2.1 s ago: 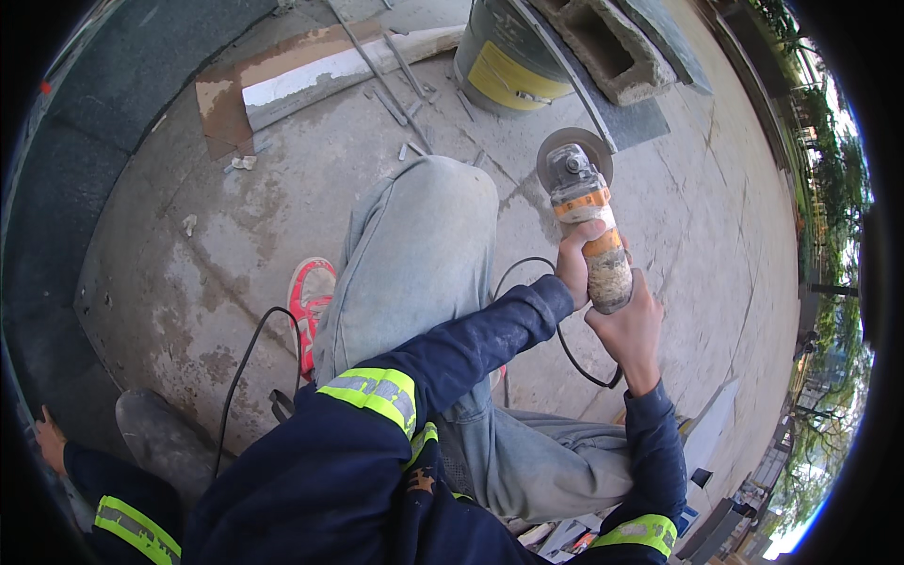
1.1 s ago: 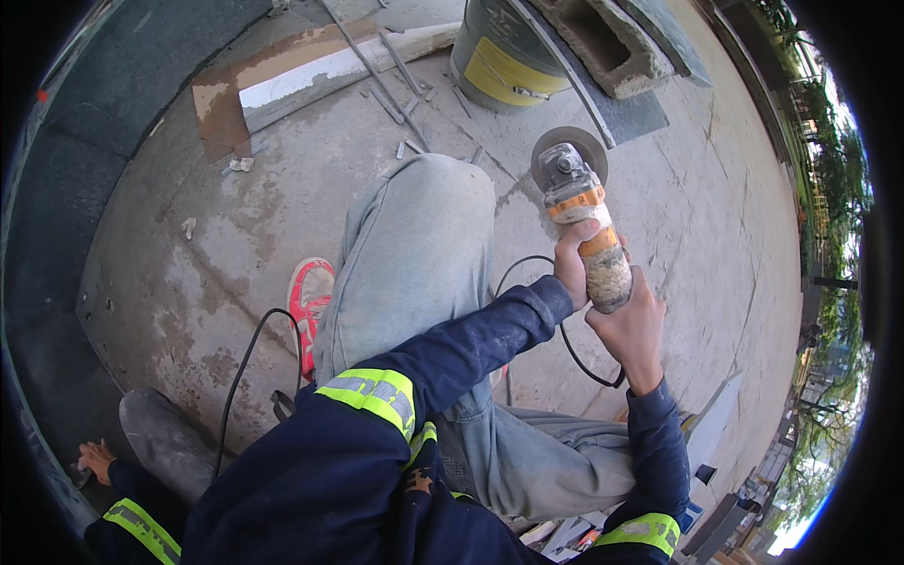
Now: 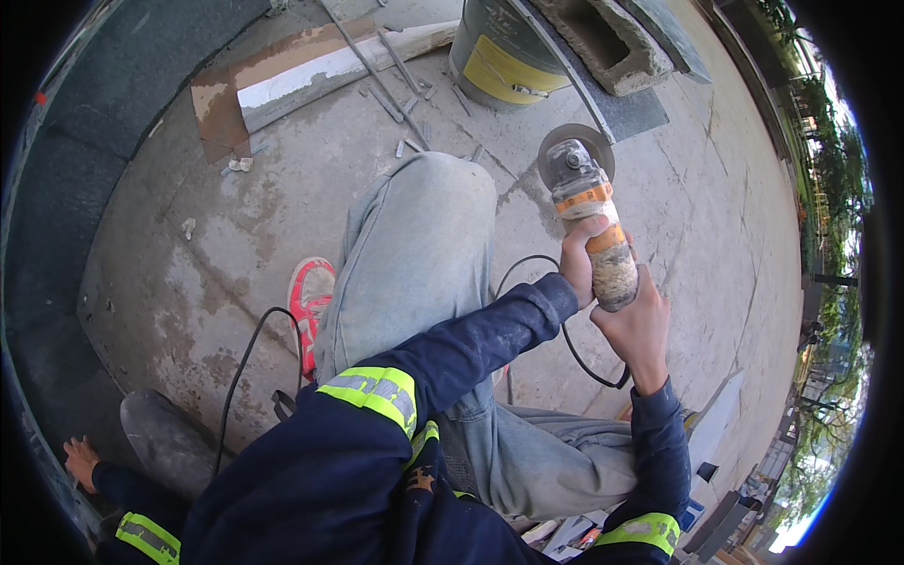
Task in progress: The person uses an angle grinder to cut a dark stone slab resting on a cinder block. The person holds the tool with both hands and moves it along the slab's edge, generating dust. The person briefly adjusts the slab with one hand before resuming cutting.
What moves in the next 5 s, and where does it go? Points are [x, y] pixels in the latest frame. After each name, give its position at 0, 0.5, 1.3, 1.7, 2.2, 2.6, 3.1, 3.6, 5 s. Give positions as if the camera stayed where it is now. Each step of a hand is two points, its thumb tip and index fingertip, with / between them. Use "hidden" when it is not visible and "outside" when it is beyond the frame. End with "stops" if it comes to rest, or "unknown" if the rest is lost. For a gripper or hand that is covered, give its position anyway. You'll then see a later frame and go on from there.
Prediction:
orange and white angle grinder: [589, 210] [586, 211] [583, 210] [584, 208] [584, 209] [588, 205] [584, 209] [589, 204] outside
left hand: [598, 219]/[616, 228] [597, 220]/[614, 227] [594, 218]/[613, 225] [595, 216]/[614, 223] [597, 216]/[617, 225] [598, 213]/[619, 222] [595, 216]/[618, 225] [598, 210]/[618, 221] outside
right hand: [605, 305]/[627, 277] [606, 306]/[627, 279] [606, 304]/[628, 276] [607, 303]/[627, 280] [604, 301]/[625, 275] [605, 300]/[628, 275] [605, 302]/[627, 276] [602, 298]/[625, 271] [402, 85]/[429, 47]

